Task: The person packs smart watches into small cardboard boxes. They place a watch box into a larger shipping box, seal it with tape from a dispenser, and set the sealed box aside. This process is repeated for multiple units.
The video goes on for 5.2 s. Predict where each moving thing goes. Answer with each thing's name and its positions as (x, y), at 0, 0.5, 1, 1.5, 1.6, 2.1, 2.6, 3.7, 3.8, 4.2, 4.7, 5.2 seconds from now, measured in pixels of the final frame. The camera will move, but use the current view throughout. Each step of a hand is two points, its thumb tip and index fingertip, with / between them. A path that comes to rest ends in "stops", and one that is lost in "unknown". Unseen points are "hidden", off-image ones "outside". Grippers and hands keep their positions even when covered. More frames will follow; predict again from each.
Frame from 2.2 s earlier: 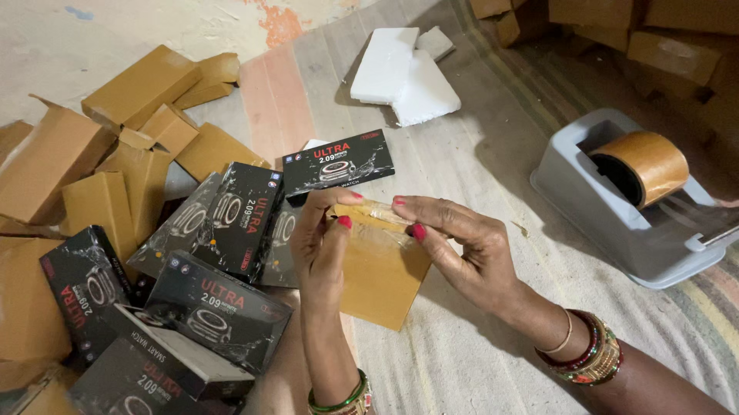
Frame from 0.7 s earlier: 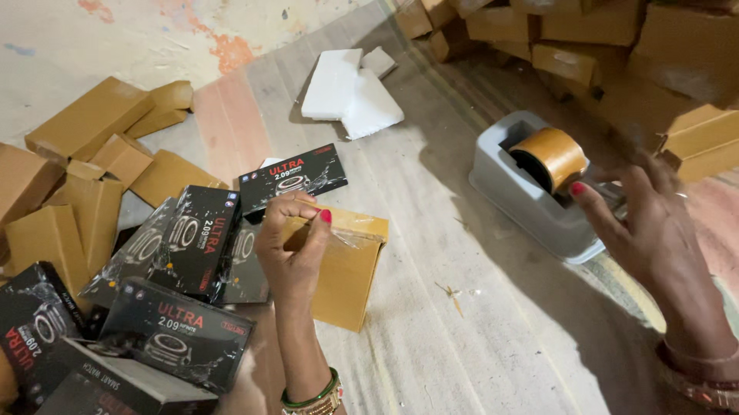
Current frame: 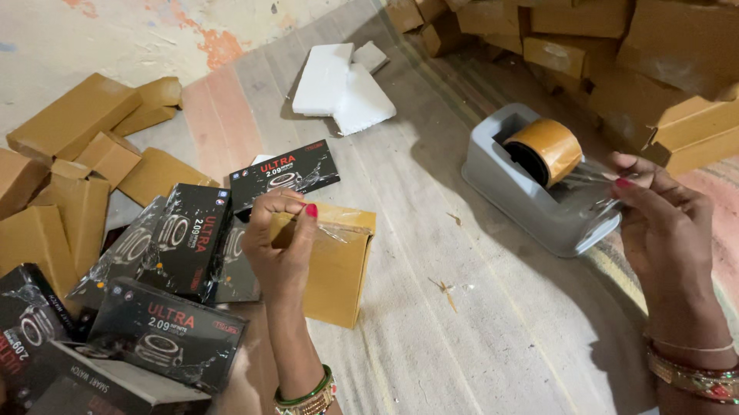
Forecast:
brown cardboard shipping box: (331, 263) (330, 265) (329, 261) (331, 255) (326, 254) (327, 250) (331, 260) (349, 247) (349, 244) (347, 202) (348, 221) (342, 223)
strip of clear tape: (596, 180) (605, 203) (482, 208) (349, 214) (335, 205) (337, 197) hidden hidden hidden hidden hidden hidden
left hand: (312, 209)/(297, 211) (306, 211)/(295, 213) (314, 202)/(304, 201) (297, 191)/(320, 188) (291, 190)/(316, 191) (320, 197)/(304, 196) (301, 200)/(307, 189) (290, 246)/(284, 234) (295, 250)/(291, 239) (246, 300)/(270, 255) (292, 230)/(285, 220) (302, 226)/(282, 219)
right hand: (628, 186)/(622, 174) (647, 234)/(643, 237) (603, 243)/(601, 236) (382, 214)/(381, 207) (363, 207)/(357, 197) (373, 195)/(402, 149) (342, 221)/(317, 196) (383, 201)/(378, 172) (382, 198)/(377, 170) (420, 171)/(403, 148) (376, 197)/(397, 156) (365, 207)/(376, 164)

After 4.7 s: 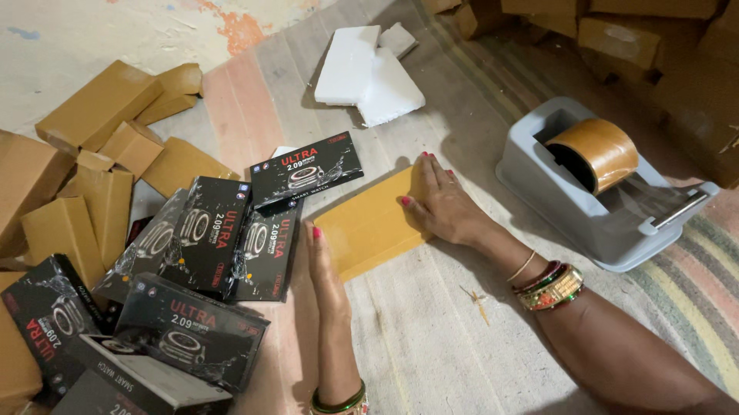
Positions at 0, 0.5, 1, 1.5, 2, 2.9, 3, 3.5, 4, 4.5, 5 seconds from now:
brown cardboard shipping box: (372, 222) (367, 226) (362, 227) (381, 211) (390, 210) (391, 201) (389, 208) (388, 210) (381, 210) (361, 232) outside
left hand: (315, 233)/(306, 219) (325, 229)/(303, 218) (312, 235)/(300, 225) (255, 274)/(276, 237) (326, 237)/(311, 224) (273, 262)/(289, 228) (288, 255)/(302, 228) (323, 245)/(319, 225) (335, 240)/(321, 226) (325, 243)/(335, 244) outside
right hand: (403, 198)/(426, 153) (391, 210)/(404, 163) (384, 207)/(406, 164) (471, 128)/(439, 131) (338, 290)/(321, 243) (460, 116)/(428, 132) (432, 161)/(421, 160) (367, 231)/(381, 179) (399, 203)/(433, 152) (438, 150)/(424, 152) (421, 159)/(420, 161)

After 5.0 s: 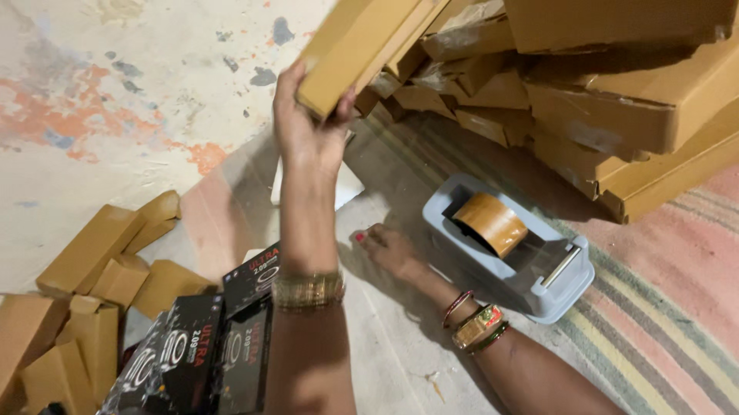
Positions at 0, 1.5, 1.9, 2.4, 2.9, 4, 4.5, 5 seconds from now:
black ULTRA smartwatch box: (242, 360) (242, 360) (226, 358) (255, 335) (313, 302) (302, 309) (334, 302) (301, 296)
left hand: (293, 59)/(314, 63) (278, 288)/(292, 287) (274, 345)/(209, 353) (267, 330)/(272, 329) (315, 301)/(318, 288) (302, 290)/(325, 257) (314, 286)/(324, 273) (310, 282)/(300, 268)
right hand: (363, 239)/(366, 239) (356, 274)/(356, 271) (358, 285)/(357, 279) (344, 286)/(347, 287) (332, 290)/(333, 262) (303, 319)/(295, 265) (334, 272)/(340, 231) (312, 310)/(311, 272)

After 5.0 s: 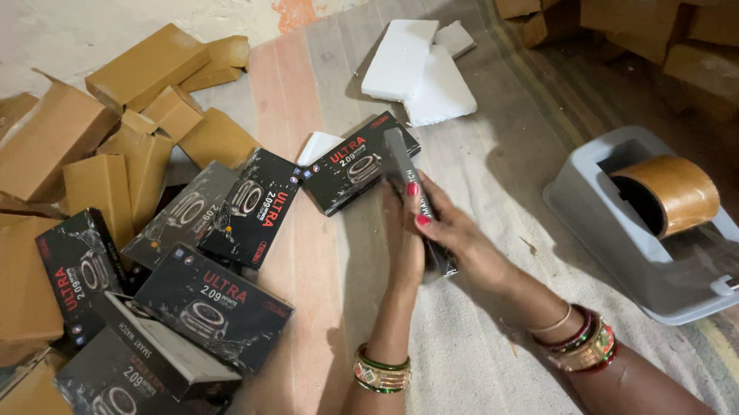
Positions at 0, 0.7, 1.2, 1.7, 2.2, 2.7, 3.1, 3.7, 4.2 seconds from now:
black ULTRA smartwatch box: (418, 203) (396, 217) (395, 210) (411, 195) (392, 221) (392, 214) (495, 109) (492, 144) (501, 149)
brown cardboard shipping box: (142, 163) (142, 163) (142, 163) (142, 163) (142, 163) (164, 132) (337, 203) (383, 268) (409, 266)
left hand: (411, 191)/(392, 171) (375, 206)/(395, 182) (334, 199)/(347, 192) (334, 191)/(368, 218) (224, 147)/(191, 137) (168, 124)/(185, 131) (394, 204)/(394, 195) (453, 244)/(408, 185) (459, 243)/(449, 238)
right hand: (423, 224)/(416, 180) (406, 236)/(403, 182) (420, 213)/(414, 202) (463, 179)/(464, 172) (430, 210)/(435, 195) (431, 201)/(432, 184) (551, 133)/(573, 117) (562, 139)/(590, 114) (565, 138)/(591, 110)

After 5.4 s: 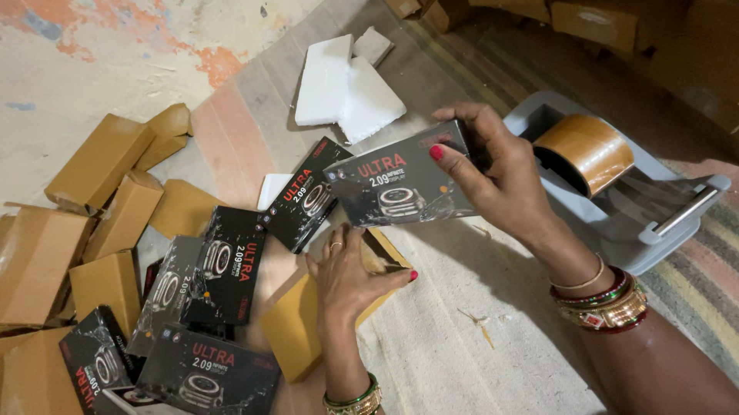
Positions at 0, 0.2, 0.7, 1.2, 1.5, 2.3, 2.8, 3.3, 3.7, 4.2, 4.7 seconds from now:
black ULTRA smartwatch box: (404, 179) (405, 177) (427, 191) (433, 211) (433, 214) (371, 238) (365, 235) (368, 243) (371, 247) (369, 249) (344, 235)
brown cardboard shipping box: (327, 302) (325, 304) (324, 303) (317, 304) (316, 307) (314, 284) (320, 282) (322, 282) (331, 280) (336, 278) (329, 256)
left hand: (412, 279)/(361, 221) (411, 277)/(375, 226) (412, 286)/(366, 224) (403, 304)/(357, 222) (400, 297)/(348, 209) (397, 284)/(326, 195) (392, 278)/(325, 210) (395, 286)/(329, 207) (398, 285)/(333, 203) (400, 280)/(354, 219) (389, 252)/(308, 199)
right hand: (436, 155)/(441, 118) (441, 150)/(446, 111) (452, 157)/(445, 120) (453, 166)/(445, 126) (454, 166)/(446, 132) (395, 243)/(363, 203) (395, 240)/(373, 217) (400, 252)/(365, 188) (400, 249)/(379, 230) (398, 252)/(381, 251) (402, 249)/(378, 198)

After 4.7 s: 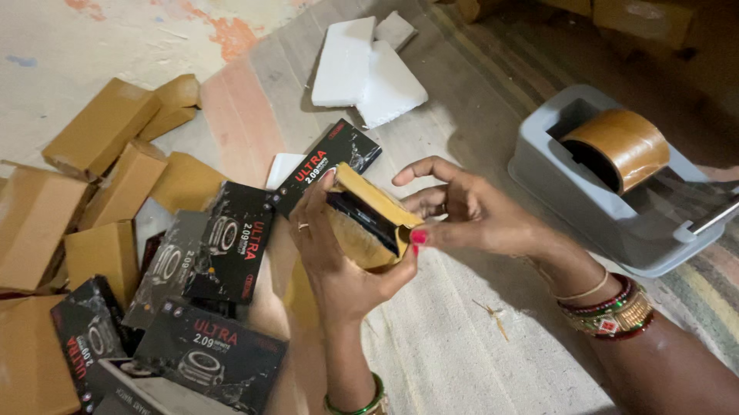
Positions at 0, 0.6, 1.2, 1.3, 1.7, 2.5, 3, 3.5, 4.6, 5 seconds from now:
brown cardboard shipping box: (356, 236) (360, 246) (359, 260) (358, 260) (355, 268) (347, 276) (373, 283) (360, 280) (348, 275) (351, 274)
grey tape dispenser with tape roll: (619, 181) (619, 181) (619, 181) (619, 181) (619, 181) (619, 181) (619, 181) (604, 186) (463, 116) (463, 116)
left hand: (408, 240)/(332, 179) (385, 211)/(309, 197) (331, 226)/(306, 202) (325, 224)/(297, 192) (321, 226)/(314, 196) (326, 215)/(309, 212) (375, 217)/(357, 217) (342, 219)/(329, 218) (333, 231)/(319, 232) (332, 227)/(321, 229)
right hand: (421, 238)/(398, 185) (418, 210)/(402, 186) (415, 213)/(403, 189) (410, 220)/(403, 193) (398, 238)/(390, 219) (443, 227)/(440, 195) (651, 193)/(668, 196) (601, 248)/outside (482, 115)/(505, 113) (528, 113)/(529, 117)

